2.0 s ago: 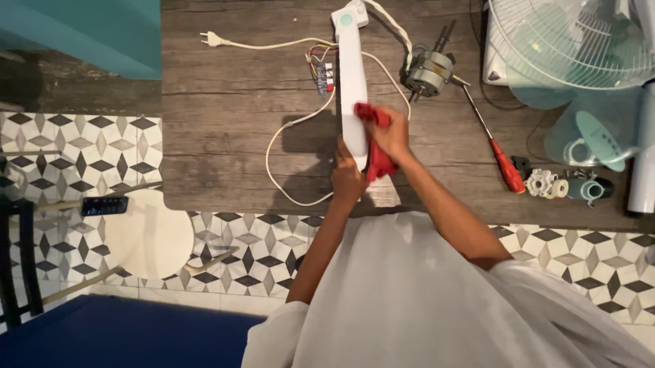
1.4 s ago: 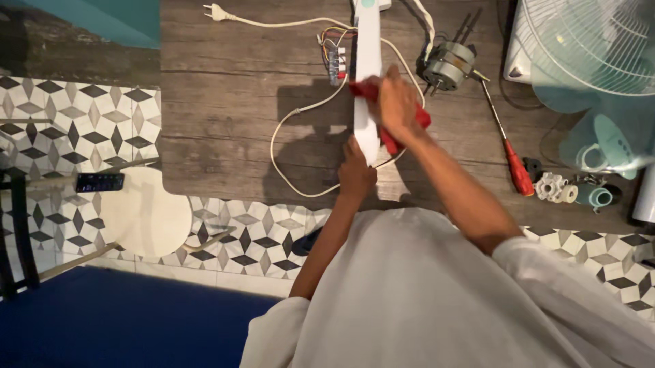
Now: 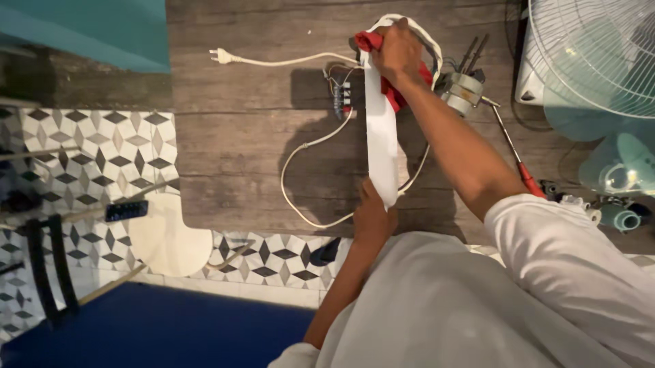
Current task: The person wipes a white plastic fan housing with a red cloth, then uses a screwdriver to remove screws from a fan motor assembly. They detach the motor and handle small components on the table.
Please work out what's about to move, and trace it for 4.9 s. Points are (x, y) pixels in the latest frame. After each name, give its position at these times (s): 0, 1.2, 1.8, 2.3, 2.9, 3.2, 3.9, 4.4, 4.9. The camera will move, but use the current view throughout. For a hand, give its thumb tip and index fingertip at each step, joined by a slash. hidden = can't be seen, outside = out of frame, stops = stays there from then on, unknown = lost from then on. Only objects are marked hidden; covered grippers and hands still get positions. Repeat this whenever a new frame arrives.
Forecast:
white plastic fan housing: (380, 118) (385, 123) (390, 116) (386, 126) (379, 117) (372, 123) (373, 136) (374, 134) (376, 129)
red cloth: (394, 82) (421, 110) (449, 220) (476, 184) (513, 284) (557, 264) (547, 248) (586, 260) (586, 260)
grey metal fan motor: (462, 92) (462, 92) (462, 92) (462, 92) (462, 92) (462, 92) (462, 92) (462, 105) (455, 109)
left hand: (392, 207)/(366, 176) (393, 208)/(371, 173) (388, 211)/(372, 178) (377, 207)/(367, 172) (357, 205)/(355, 170) (358, 206)/(353, 175) (354, 207)/(364, 184) (388, 190)/(373, 166) (397, 184)/(382, 160)
right hand: (376, 51)/(376, 36) (385, 78)/(387, 65) (382, 188)/(384, 168) (393, 111)/(399, 93) (415, 193)/(420, 169) (469, 190)/(490, 168) (460, 194)/(488, 175) (446, 138)/(489, 80) (444, 127)/(473, 89)

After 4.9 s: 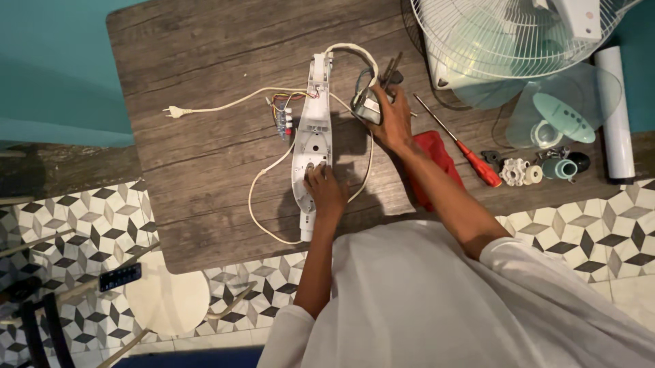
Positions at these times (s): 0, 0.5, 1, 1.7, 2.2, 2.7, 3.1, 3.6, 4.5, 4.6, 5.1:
white plastic fan housing: (314, 141) (314, 146) (306, 166) stops
grey metal fan motor: (370, 106) (382, 147) (375, 167) (375, 159) (359, 157) (374, 143) (401, 142) (395, 146) stops
left hand: (348, 184)/(328, 166) (344, 191)/(331, 169) (375, 204)/(354, 155) (383, 188)/(362, 139) (376, 174)/(344, 138) (381, 157)/(356, 130) (392, 171)/(382, 145) (400, 170)/(380, 132) (405, 172)/(384, 134) (404, 172)/(383, 134) (381, 168)/(386, 126)
right hand: (366, 123)/(374, 86) (375, 163)/(384, 131) (372, 176)/(383, 143) (380, 152)/(378, 139) (391, 140)/(381, 139) (397, 154)/(383, 146) (417, 132)/(400, 130) (423, 123)/(391, 130) (414, 124)/(391, 128) (413, 125)/(390, 129) (416, 134)/(448, 111)

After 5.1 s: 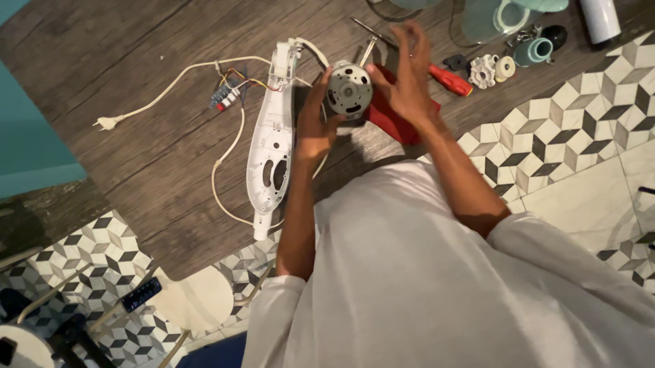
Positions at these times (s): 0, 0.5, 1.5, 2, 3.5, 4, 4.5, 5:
grey metal fan motor: (349, 91) (351, 93) (360, 77) (349, 90) (367, 110) (377, 116) (375, 124) (375, 124)
white plastic gearbox: (483, 71) (483, 71) (483, 71) (483, 71) (507, 55) (475, 78) (409, 137) (398, 145)
left hand: (344, 116)/(330, 69) (318, 90)/(316, 75) (354, 89)/(333, 63) (348, 99)/(328, 74) (390, 123)/(385, 98) (407, 131)/(395, 97) (412, 147)/(391, 93) (418, 153)/(390, 115)
right hand: (367, 65)/(394, 24) (363, 118)/(362, 70) (370, 105)/(368, 79) (368, 117)/(376, 77) (500, 67)/(513, 56) (478, 74)/(466, 68) (425, 112)/(395, 117) (420, 119)/(400, 136)

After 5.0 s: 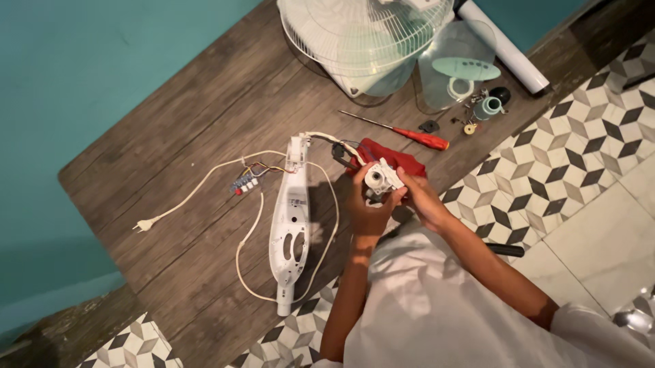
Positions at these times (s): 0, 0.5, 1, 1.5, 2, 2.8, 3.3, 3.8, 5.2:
white plastic gearbox: (382, 178) (458, 119) (503, 92) (501, 87) (503, 89) (496, 94) (490, 99) (495, 92) (501, 94)
small cream plastic gear: (470, 129) (470, 129) (480, 131) (480, 131) (468, 113) (465, 119) (459, 125) stops
left hand: (403, 189)/(374, 164) (454, 149)/(431, 125) (490, 128)/(465, 109) (487, 124)/(464, 102) (492, 127)/(475, 98) (484, 133)/(467, 100) (483, 135)/(463, 105) (482, 131)/(468, 102) (485, 131)/(474, 106)
right hand: (402, 170)/(390, 187) (478, 146)/(476, 130) (484, 140)/(476, 124) (485, 130)/(486, 121) (481, 110)/(483, 96) (477, 117)/(475, 101) (470, 126)/(471, 115) (478, 125)/(470, 115) (489, 126)/(482, 116)

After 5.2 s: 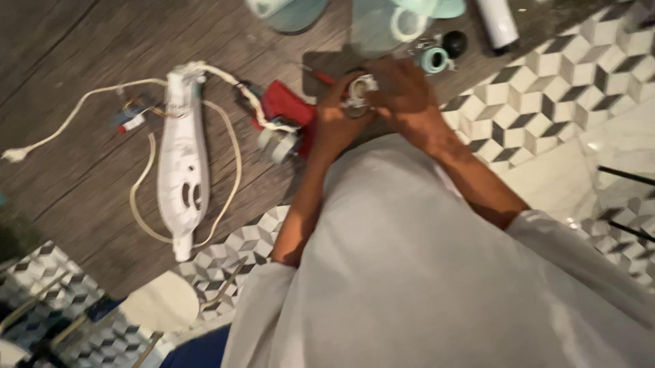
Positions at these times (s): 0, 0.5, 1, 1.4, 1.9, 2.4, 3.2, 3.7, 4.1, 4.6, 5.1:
white plastic gearbox: (360, 92) (358, 101) (358, 118) (351, 120) (357, 121) (358, 125) (353, 122) (354, 133) stops
small cream plastic gear: (359, 89) (355, 96) (354, 114) (348, 116) (353, 117) (355, 120) (353, 116) hidden hidden hidden hidden
black gearbox cover: hidden (365, 71) (365, 71) (365, 71) (365, 71) (365, 71) (363, 102) (352, 122) (359, 125) (360, 129) (355, 129)
left hand: (375, 107)/(363, 74) (378, 117)/(358, 84) (375, 131)/(358, 101) (369, 133)/(352, 104) (373, 134)/(356, 106) (376, 138)/(358, 108) (363, 144)/(357, 104) (362, 148)/(355, 106) (359, 134)/(360, 110) (360, 138)/(364, 109) (357, 136)/(358, 107)
right hand: (371, 109)/(362, 97) (438, 86)/(436, 77) (415, 90)/(413, 83) (409, 90)/(410, 80) (402, 90)/(405, 87) (378, 92)/(374, 76) (373, 116)/(365, 96) (370, 128)/(357, 113) (374, 135)/(366, 115) (378, 136)/(374, 123) (376, 135)/(372, 122)

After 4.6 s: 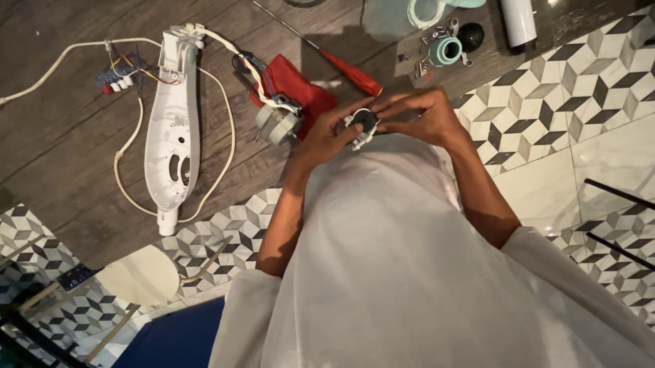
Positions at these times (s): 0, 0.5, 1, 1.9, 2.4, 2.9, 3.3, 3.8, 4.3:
white plastic gearbox: (361, 128) (358, 127) (357, 124) (358, 126) (352, 125) (345, 122) (349, 123) stops
black gearbox cover: (363, 121) (359, 120) (359, 118) (361, 118) (354, 118) (347, 114) (351, 115) stops
small metal screw: hidden hidden hidden hidden hidden hidden (412, 77) (369, 113) (361, 116)
left hand: (361, 129)/(369, 99) (358, 127)/(363, 96) (356, 125)/(361, 93) (355, 128)/(362, 97) (349, 128)/(355, 98) (343, 123)/(349, 94) (347, 125)/(352, 95) stops
right hand: (382, 130)/(379, 116) (379, 128)/(377, 114) (385, 122)/(385, 107) (428, 66)/(429, 52) (423, 56)/(425, 42) (420, 61)/(421, 52) (414, 80)/(415, 73) (377, 116)/(375, 108) (369, 122)/(366, 113)

